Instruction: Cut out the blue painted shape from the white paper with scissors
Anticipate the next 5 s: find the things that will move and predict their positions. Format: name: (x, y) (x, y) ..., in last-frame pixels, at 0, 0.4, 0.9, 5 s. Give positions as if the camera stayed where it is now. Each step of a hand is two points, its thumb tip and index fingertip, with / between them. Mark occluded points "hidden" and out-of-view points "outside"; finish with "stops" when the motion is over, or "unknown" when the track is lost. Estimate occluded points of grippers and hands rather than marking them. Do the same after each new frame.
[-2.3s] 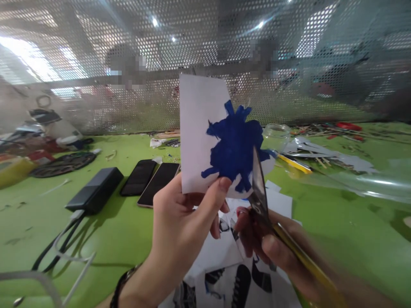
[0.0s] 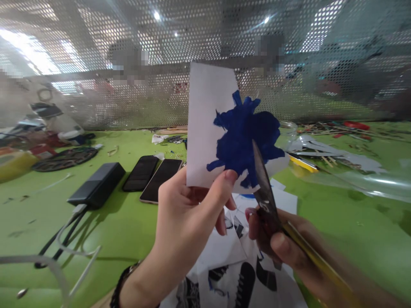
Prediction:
white paper with blue painted shape: (232, 133) (232, 135) (231, 142) (226, 177)
scissors with yellow and red handles: (271, 212) (271, 213) (271, 213) (282, 218)
left hand: (233, 170)/(226, 192) (233, 169)/(226, 194) (232, 166)/(226, 199) (226, 173)/(207, 205)
right hand: (261, 231)/(248, 241) (261, 232)/(253, 247) (262, 234)/(248, 244) (283, 235)/(253, 252)

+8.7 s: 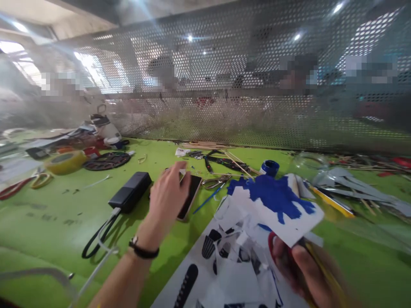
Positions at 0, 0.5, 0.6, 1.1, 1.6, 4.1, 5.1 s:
white paper with blue painted shape: (272, 209) (270, 204) (270, 204) (278, 198) (285, 195) stops
scissors with yellow and red handles: hidden (301, 251) (301, 251) (308, 245) (309, 237) (308, 239) (311, 240)
black smartphone: (168, 180) (170, 174) (169, 174) (182, 170) (220, 175) (222, 182) (211, 181)
left hand: (189, 175)/(188, 168) (172, 177)/(165, 172) (171, 173)/(163, 167) (179, 157)/(186, 160) (236, 215)/(222, 168) (217, 182)/(224, 172) (211, 183)/(216, 172)

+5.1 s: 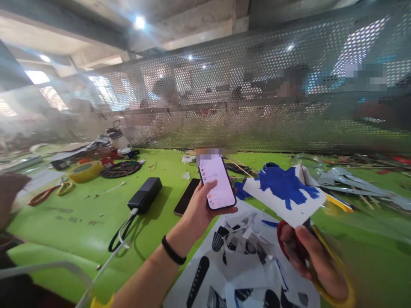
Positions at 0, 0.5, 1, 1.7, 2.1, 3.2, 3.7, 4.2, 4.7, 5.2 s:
black smartphone: (216, 181) (220, 181) (220, 182) (223, 180) (232, 182) stops
left hand: (217, 182)/(221, 174) (204, 169)/(228, 173) (206, 171)/(228, 175) (227, 187)/(224, 170) (232, 203)/(232, 174) (232, 194)/(228, 173) (234, 200)/(232, 173) (229, 188)/(232, 173) (234, 200)/(233, 172) (237, 196)/(233, 174)

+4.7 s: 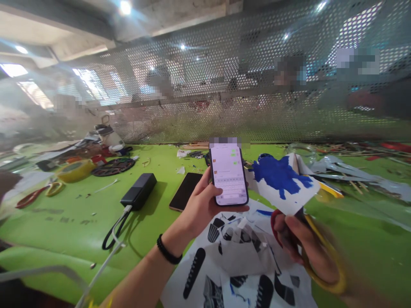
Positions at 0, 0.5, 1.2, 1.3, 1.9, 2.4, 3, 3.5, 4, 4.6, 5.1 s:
black smartphone: (229, 174) (227, 173) (224, 172) (224, 171) (224, 172) (224, 173) (222, 174) (226, 172) (224, 173) stops
left hand: (227, 192)/(227, 164) (231, 188)/(226, 166) (229, 189)/(220, 165) (224, 187)/(220, 164) (238, 192)/(222, 167) (236, 192)/(223, 167) (240, 189)/(220, 170) (225, 182)/(222, 167) (243, 195)/(223, 169) (219, 172)/(217, 167) (212, 167)/(224, 169)

